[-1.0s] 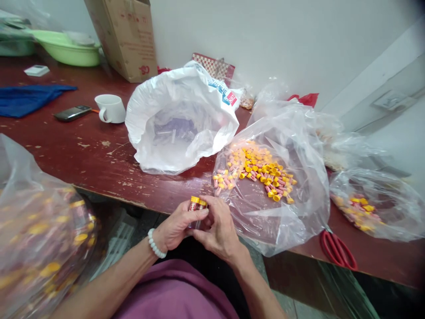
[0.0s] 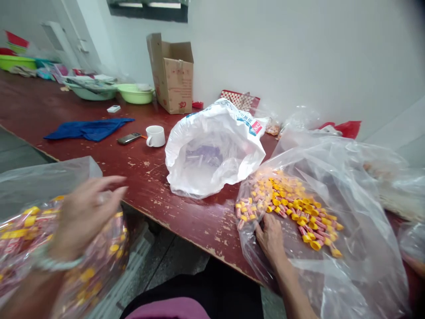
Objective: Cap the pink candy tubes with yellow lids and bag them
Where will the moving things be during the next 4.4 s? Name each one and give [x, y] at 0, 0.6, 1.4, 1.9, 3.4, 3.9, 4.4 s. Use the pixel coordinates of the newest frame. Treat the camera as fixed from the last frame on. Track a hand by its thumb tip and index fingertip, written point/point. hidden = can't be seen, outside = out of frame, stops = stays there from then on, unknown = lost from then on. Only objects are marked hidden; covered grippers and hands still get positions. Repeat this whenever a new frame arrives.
clear plastic tubes: hidden hidden [197, 181] [198, 194] [218, 235] [200, 259] [200, 234]
right hand: [257, 220]/[257, 218] [259, 219]/[260, 215] [265, 219]/[264, 215] [248, 225]/[253, 211] unknown

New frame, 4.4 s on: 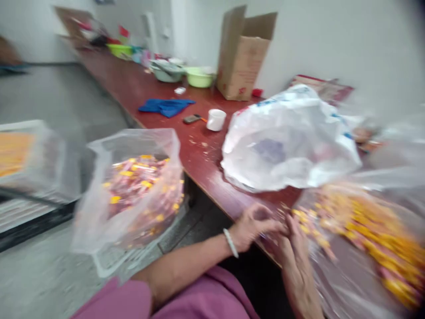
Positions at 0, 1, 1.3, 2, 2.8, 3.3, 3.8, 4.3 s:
clear plastic tubes: [271, 227] [296, 241] [290, 262] [279, 240] [292, 249] [284, 255] [278, 242] [277, 237]
pink candy with yellow lid: hidden [327, 249] [306, 251] [291, 234] [303, 241] [289, 247] [280, 228] [279, 225]
pink candy with yellow lid: hidden hidden hidden hidden [307, 255] [298, 245] [290, 237] [288, 234]
left hand: [286, 228]/[273, 218] [312, 266]/[306, 249] [313, 265]/[304, 253] [302, 248]/[289, 232] [318, 275]/[310, 257] [310, 276]/[307, 263] [299, 248]/[289, 239] [298, 245]/[286, 237]
right hand: [297, 238]/[301, 218] [336, 252]/[330, 247] [284, 269]/[308, 248] [325, 235]/[323, 231] [307, 272]/[328, 240] [277, 266]/[289, 244] [310, 224]/[312, 216] [362, 251]/[360, 246]

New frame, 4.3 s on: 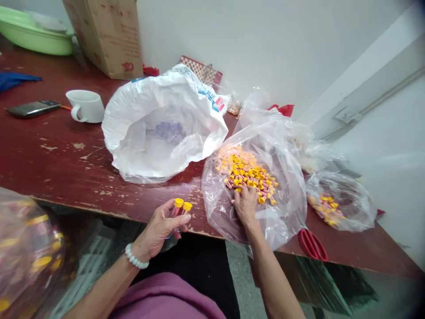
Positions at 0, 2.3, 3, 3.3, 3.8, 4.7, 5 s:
clear plastic tubes: hidden hidden hidden [159, 154] [142, 179] [206, 224] [208, 223]
left hand: [192, 215]/[187, 212] [21, 184]/[32, 174] [181, 138]/[178, 134] [162, 155]/[165, 157] [149, 180]/[158, 181] [214, 240]/[207, 228] [220, 254]/[217, 239]
right hand: [237, 189]/[237, 186] [239, 201]/[237, 196] [239, 201]/[241, 195] [239, 202]/[241, 195] [243, 198]/[249, 188] [208, 207]/[203, 210] [202, 217]/[199, 207]

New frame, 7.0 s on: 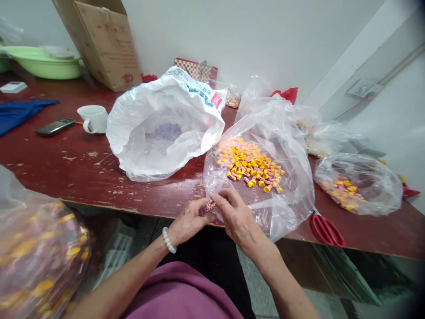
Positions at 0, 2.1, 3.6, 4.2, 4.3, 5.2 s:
right hand: [222, 210]/[209, 194] [248, 183]/[247, 177] [244, 188]/[246, 182] [263, 190]/[261, 183] [266, 190]/[263, 185] [264, 195]/[267, 188]

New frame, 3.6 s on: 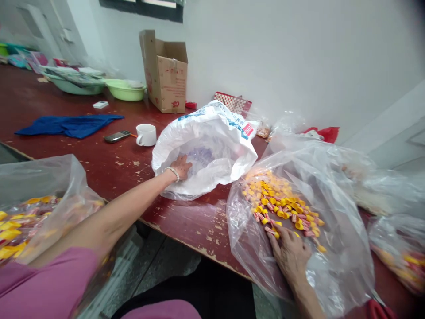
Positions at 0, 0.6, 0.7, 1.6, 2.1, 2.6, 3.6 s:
clear plastic tubes: hidden hidden hidden hidden [203, 207] [223, 235] [223, 236]
pink candy with yellow lid: hidden hidden hidden [303, 249] [249, 220] [229, 228] [223, 227]
left hand: [185, 171]/[187, 167] [182, 169]/[174, 164] [181, 170]/[173, 167] [181, 188]/[180, 185] [204, 214]/[200, 206] [239, 252]/[233, 244] [243, 246]/[239, 233]
right hand: [270, 230]/[273, 223] [297, 242]/[293, 231] [301, 242]/[296, 234] [298, 249]/[301, 239] [249, 224]/[256, 215] [228, 243]/[233, 222] [278, 220]/[276, 218]

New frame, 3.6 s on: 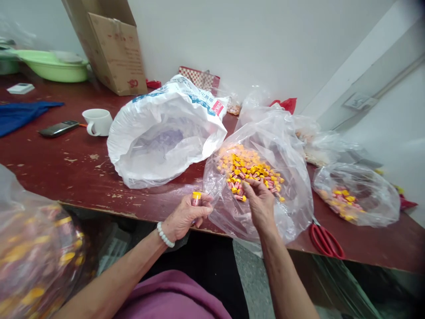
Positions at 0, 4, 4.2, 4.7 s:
clear plastic tubes: hidden [156, 153] [166, 179] [186, 215]
pink candy with yellow lid: hidden [266, 198] [223, 191] [200, 210]
left hand: [214, 209]/[213, 201] [161, 159]/[163, 153] [170, 184]/[174, 178] [196, 223]/[201, 213]
right hand: [245, 183]/[244, 183] [258, 199]/[264, 191] [224, 196]/[225, 187] [215, 211]/[206, 202]

